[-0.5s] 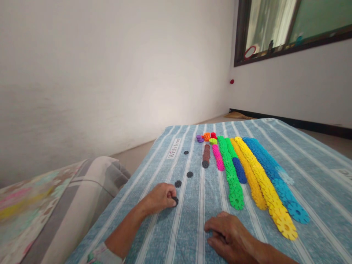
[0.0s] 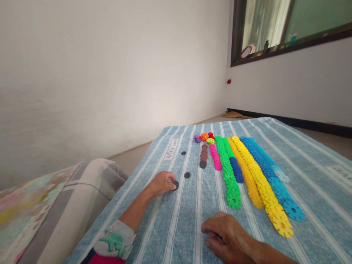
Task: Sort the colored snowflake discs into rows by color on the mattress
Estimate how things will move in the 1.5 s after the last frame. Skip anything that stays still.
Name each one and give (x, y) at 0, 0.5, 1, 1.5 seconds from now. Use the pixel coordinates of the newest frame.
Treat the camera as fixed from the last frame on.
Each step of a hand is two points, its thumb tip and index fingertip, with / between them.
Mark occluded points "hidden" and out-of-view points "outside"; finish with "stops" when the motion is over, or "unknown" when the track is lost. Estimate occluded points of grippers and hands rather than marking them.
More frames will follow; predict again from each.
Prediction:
black snowflake disc: (175, 186) (182, 177) (187, 175) (191, 172)
black snowflake disc: (176, 183) (182, 177) (187, 175) (191, 172)
left hand: (175, 187)/(175, 184) (181, 179)/(180, 178) (186, 176)/(187, 173) (191, 174)/(190, 171)

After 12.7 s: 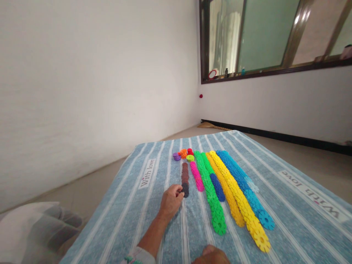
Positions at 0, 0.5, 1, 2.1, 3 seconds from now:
left hand: (182, 194)/(183, 193) (182, 193)/(183, 194) (182, 192)/(183, 192) (189, 192)/(185, 178) (212, 187)/(203, 174)

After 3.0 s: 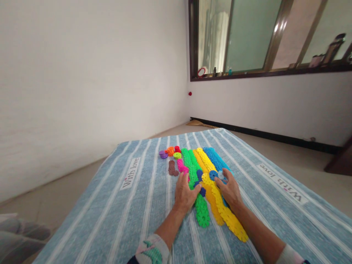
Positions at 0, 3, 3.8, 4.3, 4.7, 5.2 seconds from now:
bunch of colored snowflake discs: (205, 182) (188, 195) (186, 195) (183, 193) (188, 197) (194, 195)
left hand: (198, 185)/(189, 173) (196, 154)/(193, 153) (165, 147)/(162, 147) (170, 150)/(173, 156) (188, 150)/(188, 154) (189, 170)/(189, 164)
right hand: (216, 177)/(221, 169) (186, 164)/(182, 161) (189, 151)/(189, 147) (169, 152)/(170, 150) unknown

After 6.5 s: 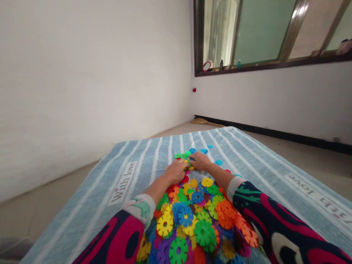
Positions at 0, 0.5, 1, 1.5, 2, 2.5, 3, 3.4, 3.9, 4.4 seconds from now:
bunch of colored snowflake discs: (193, 214) (193, 229) (189, 240) (186, 246) (194, 235) (182, 247) (180, 233) (180, 227) (178, 239) (173, 232)
left hand: (183, 171)/(188, 170) (164, 230)/(166, 197) (177, 236)/(176, 197) (184, 258)/(188, 222) (201, 205)/(199, 188) (181, 261)/(173, 220) outside (196, 256)/(199, 233) (165, 218)/(168, 207) outside/(144, 263)
right hand: (188, 162)/(189, 160) (242, 237)/(227, 189) (200, 218)/(193, 191) (224, 206)/(215, 186) outside/(215, 226) (191, 201)/(184, 182) (268, 261)/(263, 219) (225, 208)/(229, 186) (187, 205)/(182, 181) outside/(185, 228)

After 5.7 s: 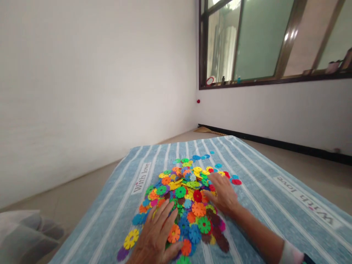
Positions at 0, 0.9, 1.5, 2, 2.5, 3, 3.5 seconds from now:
bunch of colored snowflake discs: (181, 202) (181, 199) (178, 201) (176, 204) (175, 208) (181, 220) (174, 226)
left hand: (177, 240)/(178, 212) (151, 189)/(150, 188) (151, 190)/(152, 190) (150, 190)/(152, 190) stops
right hand: (207, 191)/(207, 177) (198, 161)/(200, 162) (175, 168)/(181, 170) (168, 165)/(170, 163) (168, 179)/(167, 177) (213, 186)/(214, 182) (179, 190)/(179, 181)

